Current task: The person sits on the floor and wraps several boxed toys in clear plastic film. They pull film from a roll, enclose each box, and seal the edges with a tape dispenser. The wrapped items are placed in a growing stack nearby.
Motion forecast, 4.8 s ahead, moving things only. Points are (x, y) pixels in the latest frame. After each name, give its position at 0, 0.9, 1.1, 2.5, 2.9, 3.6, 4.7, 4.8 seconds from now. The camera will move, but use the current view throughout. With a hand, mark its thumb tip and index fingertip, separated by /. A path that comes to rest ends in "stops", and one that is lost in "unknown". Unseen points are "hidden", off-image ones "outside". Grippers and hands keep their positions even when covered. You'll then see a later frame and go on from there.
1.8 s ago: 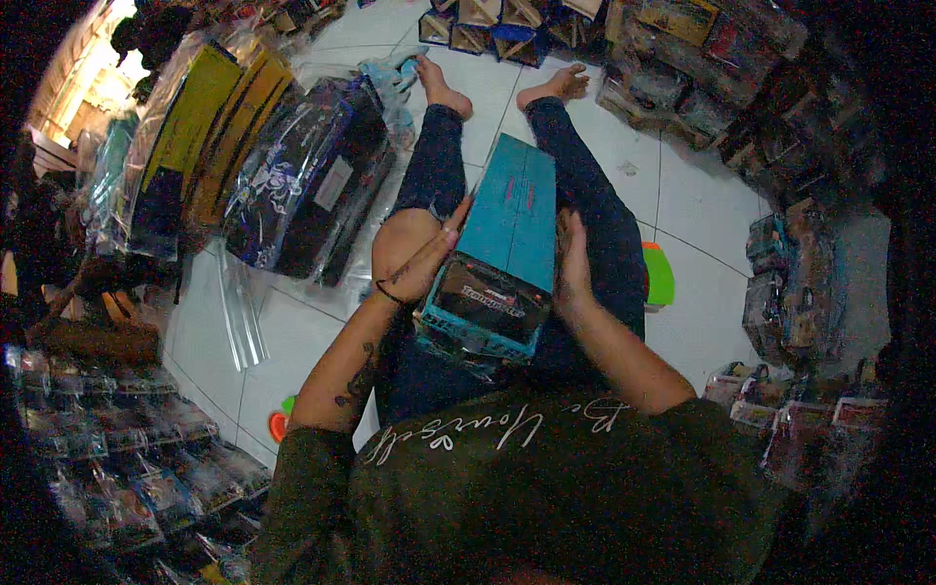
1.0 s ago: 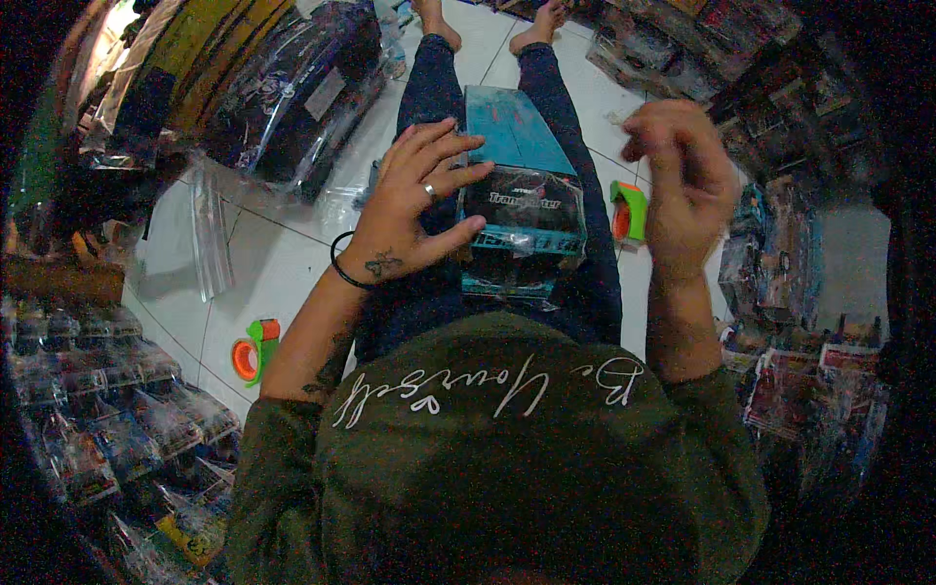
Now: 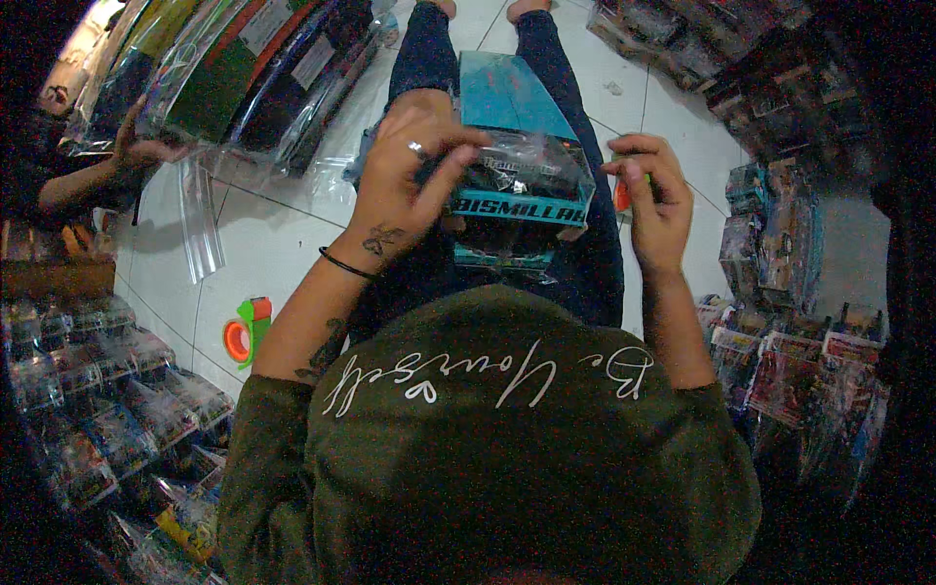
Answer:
teal toy truck in clear plastic: (519, 164) (510, 162) (515, 164) (524, 178) (519, 184) (519, 171) stops
left hand: (476, 167)/(467, 146) (456, 175)/(459, 157) (450, 173)/(450, 154) (537, 138)/(530, 111) (529, 148)/(518, 132) (528, 152)/(512, 126) (531, 160)/(522, 139) (533, 157)/(525, 138)
right hand: (599, 183)/(598, 168) (575, 183)/(580, 165) (583, 185)/(583, 174) (560, 149)/(574, 128) (553, 164)/(548, 127) (564, 146)/(569, 125) (570, 169)/(576, 147) (569, 170)/(574, 146)

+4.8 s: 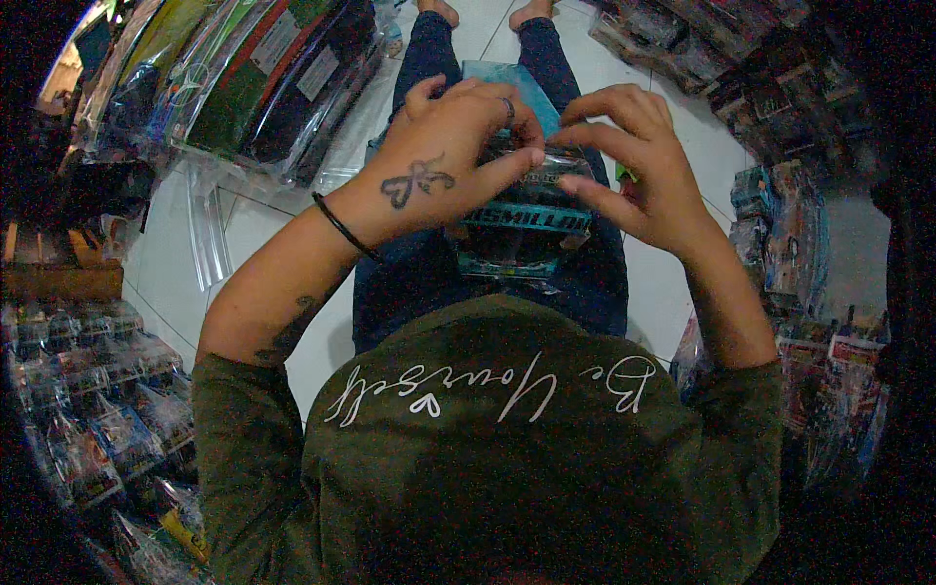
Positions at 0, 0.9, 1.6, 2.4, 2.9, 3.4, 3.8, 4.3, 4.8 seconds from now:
teal toy truck in clear plastic: (524, 183) (521, 169) (515, 176) (514, 169) (522, 172) (521, 165) (530, 168) (523, 162) (581, 121)
left hand: (533, 165)/(525, 146) (506, 178)/(500, 163) (529, 169)/(517, 163) (494, 184)/(486, 166) (522, 173)/(513, 158) (514, 196)/(511, 168) (519, 188)/(510, 174) (488, 243)/(527, 176) (580, 193)/(593, 118)
right hand: (569, 177)/(574, 153) (554, 188)/(560, 164) (553, 188)/(553, 162) (553, 189)/(555, 170) (552, 191)/(558, 167) (548, 194)/(550, 179) (587, 183)/(598, 167) (551, 194)/(560, 183) (665, 71)/(602, 57)

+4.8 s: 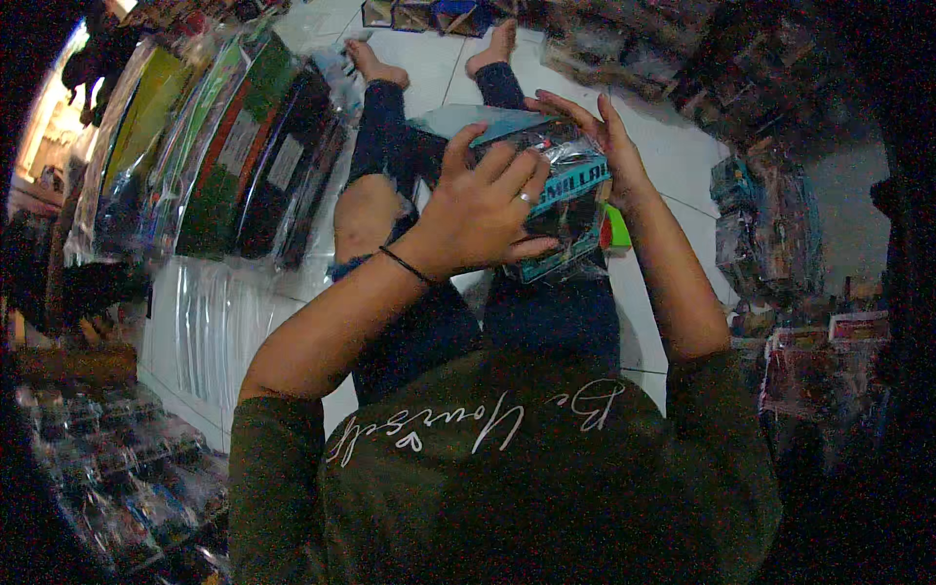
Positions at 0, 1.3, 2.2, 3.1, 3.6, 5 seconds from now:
teal toy truck in clear plastic: (529, 178) (505, 164) (512, 169) (503, 198) (511, 148) (383, 130)
green and orange tape dispenser: (614, 228) (595, 138) (634, 297) (611, 255) stops
left hand: (539, 252)/(538, 177) (577, 230)/(560, 188) (555, 228)/(567, 193) (476, 240)/(546, 141) (449, 158)/(484, 44) (337, 177)/(339, 165)
right hand: (606, 104)/(544, 103) (631, 137)/(610, 88) (656, 347)/(666, 275) (622, 262)/(644, 244) (654, 152)/(633, 109) (456, 235)/(452, 140)

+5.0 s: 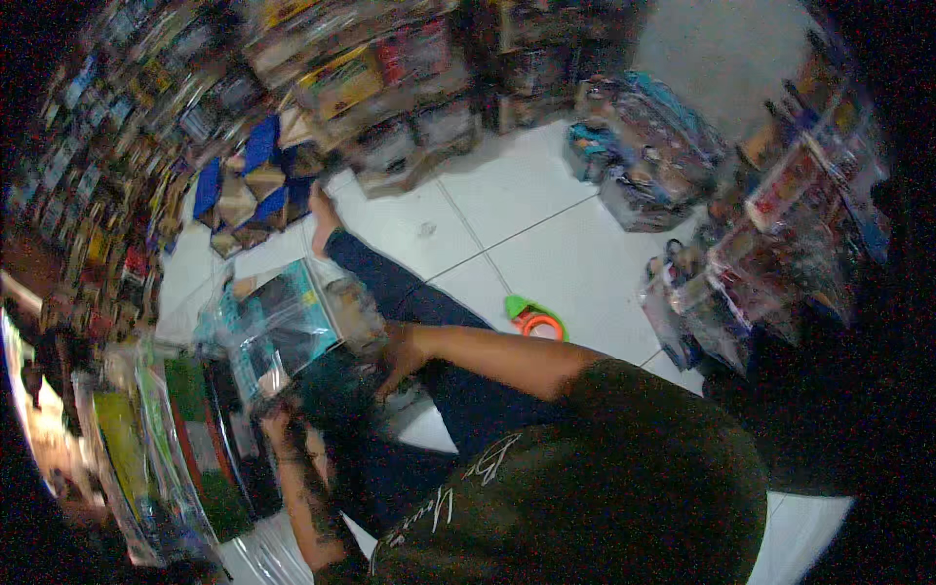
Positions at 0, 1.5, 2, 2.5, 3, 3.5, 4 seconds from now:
teal toy truck in clear plastic: (300, 333) (645, 117) (658, 132) stops
green wooden toy bus in clear plastic: (187, 446) (187, 446) (187, 446) (187, 446) (169, 461) (221, 396) (377, 284)
left hand: (289, 398)/(284, 388) (284, 416)/(269, 399) (296, 409)/(270, 391) (233, 545)/(202, 542) (213, 530)/(202, 523) (79, 309)/(85, 341) (306, 467)/(242, 398)
right hand: (398, 406)/(347, 332) (622, 73)/(648, 57) (615, 99)/(628, 74) (308, 438)/(265, 434) (298, 512)/(245, 507) (288, 512)/(225, 460) (119, 80)/(145, 83)

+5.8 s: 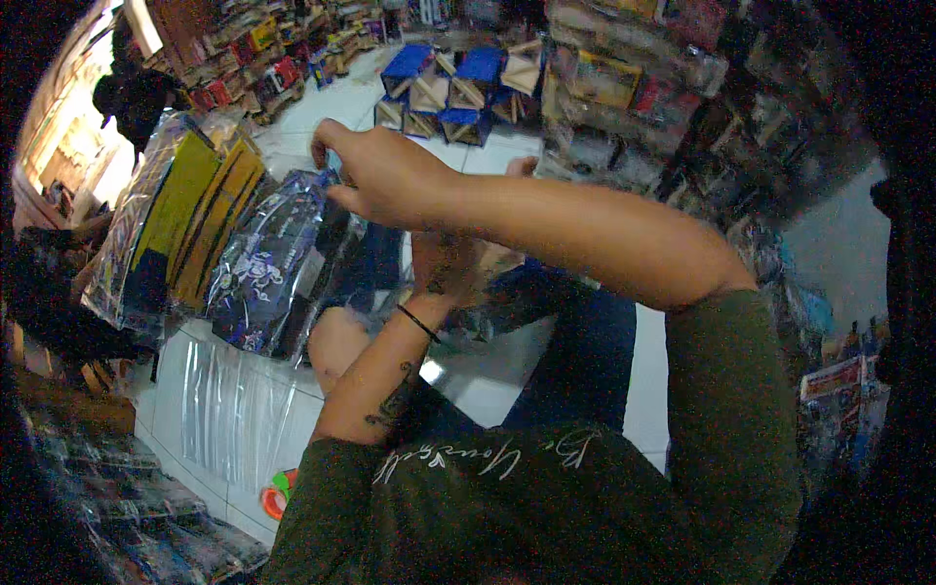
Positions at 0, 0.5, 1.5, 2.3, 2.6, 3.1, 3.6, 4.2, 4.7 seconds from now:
green wooden toy bus in clear plastic: (505, 292) (405, 251) (468, 251) (466, 252) (469, 231) (459, 235) (450, 249) (436, 243) (430, 248)
left hand: (486, 217)/(468, 191) (285, 219)/(310, 224) (380, 312)/(370, 265) (371, 386)/(321, 345) (533, 316)/(534, 254) (508, 298)/(438, 222) (500, 321)/(445, 257) (471, 310)/(412, 253) (450, 299)/(406, 248)
right hand: (333, 189)/(321, 146) (462, 179)/(465, 162) (519, 148)/(529, 117) (482, 126)/(476, 91) (455, 169)/(452, 155) (470, 198)/(449, 189) (415, 207)/(421, 194) (438, 231)/(419, 220) (457, 256)/(421, 239)

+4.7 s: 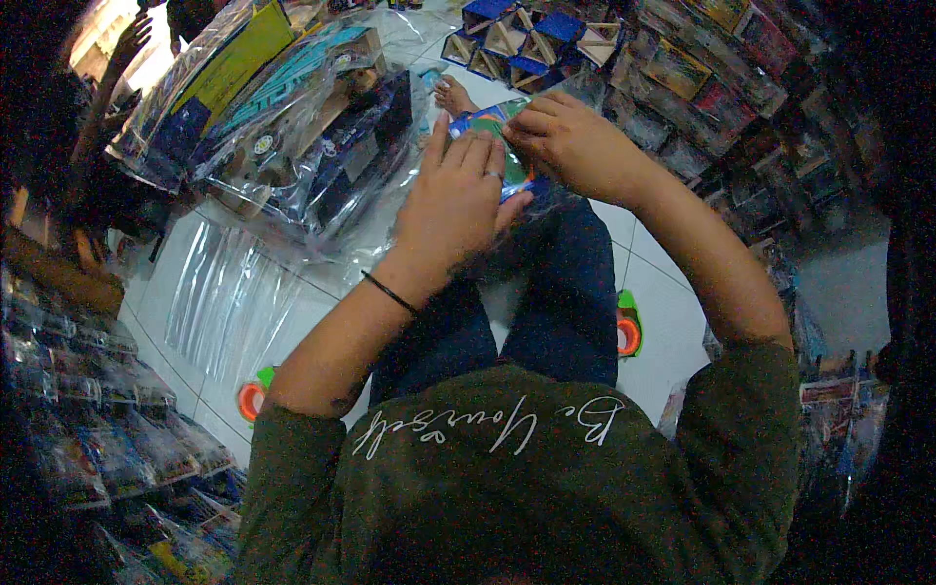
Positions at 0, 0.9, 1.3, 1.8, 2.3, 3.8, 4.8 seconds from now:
green wooden toy bus in clear plastic: (497, 161) (524, 166) (509, 155) (523, 159) (544, 161) (538, 163) (520, 154)
green and orange tape dispenser: (627, 326) (627, 326) (627, 326) (627, 326) (633, 319) (637, 308) (662, 310)
left hand: (528, 194)/(498, 136) (577, 230)/(558, 164) (566, 203)/(533, 139) (541, 194)/(530, 152) (558, 207)/(548, 161) (558, 205)/(547, 158) (441, 144)/(440, 127)
right hand: (538, 162)/(509, 136) (539, 112)/(537, 104) (560, 154)/(545, 141) (571, 163)/(543, 139) (619, 324)/(625, 324) (660, 341)/(664, 270) (488, 263)/(553, 181)

